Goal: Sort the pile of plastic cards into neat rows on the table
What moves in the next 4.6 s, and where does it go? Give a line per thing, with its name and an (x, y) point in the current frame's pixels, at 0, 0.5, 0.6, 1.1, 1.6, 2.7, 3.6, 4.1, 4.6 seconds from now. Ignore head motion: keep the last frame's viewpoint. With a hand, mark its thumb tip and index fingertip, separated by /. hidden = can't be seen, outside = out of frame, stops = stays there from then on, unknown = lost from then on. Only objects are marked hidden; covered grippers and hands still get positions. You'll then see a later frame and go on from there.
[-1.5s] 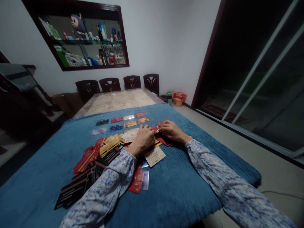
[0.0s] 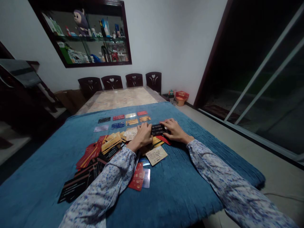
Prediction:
black card with white text: (158, 129) (157, 129) (157, 129) (156, 131) (149, 131) (125, 128) (109, 124) (105, 122) (104, 121)
left hand: (151, 135)/(152, 130) (150, 135)/(151, 132) (150, 135)/(151, 133) (150, 136)/(150, 133) (142, 136)/(143, 133) (120, 134)/(121, 130) (106, 130)/(107, 127) (103, 129)/(104, 127) (99, 127)/(102, 124)
right hand: (164, 133)/(158, 124) (164, 133)/(159, 125) (163, 133)/(159, 125) (162, 134)/(159, 127) (156, 134)/(155, 129) (132, 132)/(134, 127) (117, 128)/(119, 123) (114, 126)/(115, 122) (111, 124)/(112, 121)

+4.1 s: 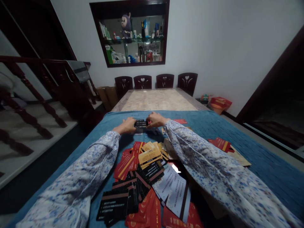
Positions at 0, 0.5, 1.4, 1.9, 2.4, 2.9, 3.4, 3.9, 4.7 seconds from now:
left hand: (136, 130)/(137, 127) (132, 126)/(134, 123) (132, 125)/(134, 124) (132, 126)/(134, 123) (132, 125)/(134, 124) (131, 125)/(134, 124) (132, 124)/(134, 121) (140, 127)/(142, 124) (162, 143)/(167, 141)
right hand: (147, 129)/(148, 124) (144, 126)/(144, 122) (144, 125)/(145, 123) (144, 125)/(145, 123) (144, 125)/(144, 123) (143, 125)/(143, 120) (154, 119)/(152, 118) (166, 125)/(164, 124) (179, 140)/(176, 138)

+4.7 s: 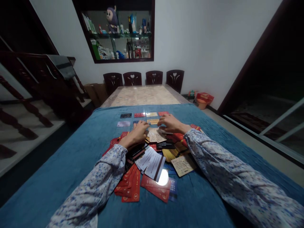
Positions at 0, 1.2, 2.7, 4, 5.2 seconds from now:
pale gold card: (156, 135) (158, 134) (158, 131) (158, 130) (157, 128)
left hand: (146, 132)/(151, 130) (154, 138)/(155, 139) (150, 134)/(152, 136) (151, 134)/(155, 131) (150, 135)/(153, 126)
right hand: (160, 128)/(158, 128) (161, 145)/(161, 138) (167, 131)/(165, 133) (165, 135)/(161, 128) (164, 133)/(161, 127)

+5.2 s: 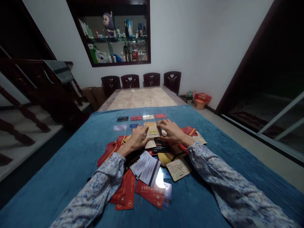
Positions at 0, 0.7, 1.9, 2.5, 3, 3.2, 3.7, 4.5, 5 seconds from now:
pale gold card: (153, 131) (150, 123) (149, 114) (148, 115) (148, 115) (149, 115) (148, 115) (147, 118) (147, 118)
left hand: (147, 139)/(149, 129) (143, 129)/(145, 126) (143, 120)/(144, 120) (143, 121)/(144, 121) (143, 119)/(144, 121) (143, 119)/(145, 121) (145, 118)/(145, 120) (139, 121)/(142, 119) (133, 131)/(136, 128)
right hand: (160, 137)/(157, 130) (156, 128)/(155, 124) (154, 119)/(153, 117) (153, 118)/(152, 118) (153, 118)/(151, 118) (152, 118)/(151, 118) (151, 118)/(151, 117) (151, 119)/(149, 119) (146, 126)/(144, 126)

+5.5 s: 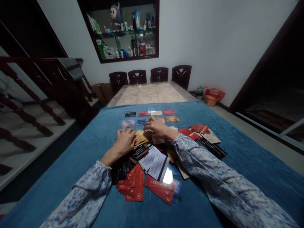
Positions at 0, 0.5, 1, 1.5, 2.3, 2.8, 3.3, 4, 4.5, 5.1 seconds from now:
yellow card with black stripe: (139, 139) (139, 139) (139, 137) (140, 136) (139, 136) (137, 135) (136, 137) (136, 136) (139, 137) (146, 127)
left hand: (135, 138)/(138, 135) (139, 145)/(139, 142) (140, 145)/(142, 144) (138, 144)/(140, 143) (129, 140)/(135, 135) (128, 140)/(133, 136) (130, 142)/(132, 134) (131, 142)/(133, 132) (133, 142)/(135, 133) (139, 133)/(141, 127)
right hand: (146, 134)/(144, 132) (146, 143)/(145, 142) (146, 144)/(145, 142) (145, 140)/(149, 142) (145, 134)/(143, 133) (144, 136)/(139, 131) (144, 137)/(139, 129) (145, 136)/(140, 127) (147, 137)/(143, 130) (154, 131)/(151, 125)

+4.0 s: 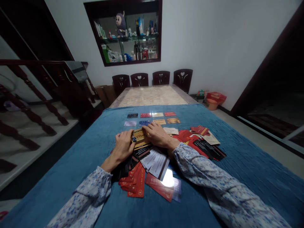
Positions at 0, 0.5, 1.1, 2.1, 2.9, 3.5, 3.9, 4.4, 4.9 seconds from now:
yellow card with black stripe: (138, 136) (140, 137) (147, 128) (159, 119) (160, 121) stops
left hand: (133, 142)/(135, 132) (135, 142)/(137, 134) (141, 133)/(142, 128) (154, 123)/(154, 121) (154, 125)/(154, 125) (153, 125)/(153, 125) (152, 125)/(155, 124) (153, 125)/(155, 124) (157, 128)/(160, 126)
right hand: (146, 137)/(142, 128) (148, 138)/(144, 131) (155, 132)/(152, 126) (166, 122)/(165, 120) (165, 125)/(164, 122) (164, 122)/(164, 122) (165, 123)/(163, 123) stops

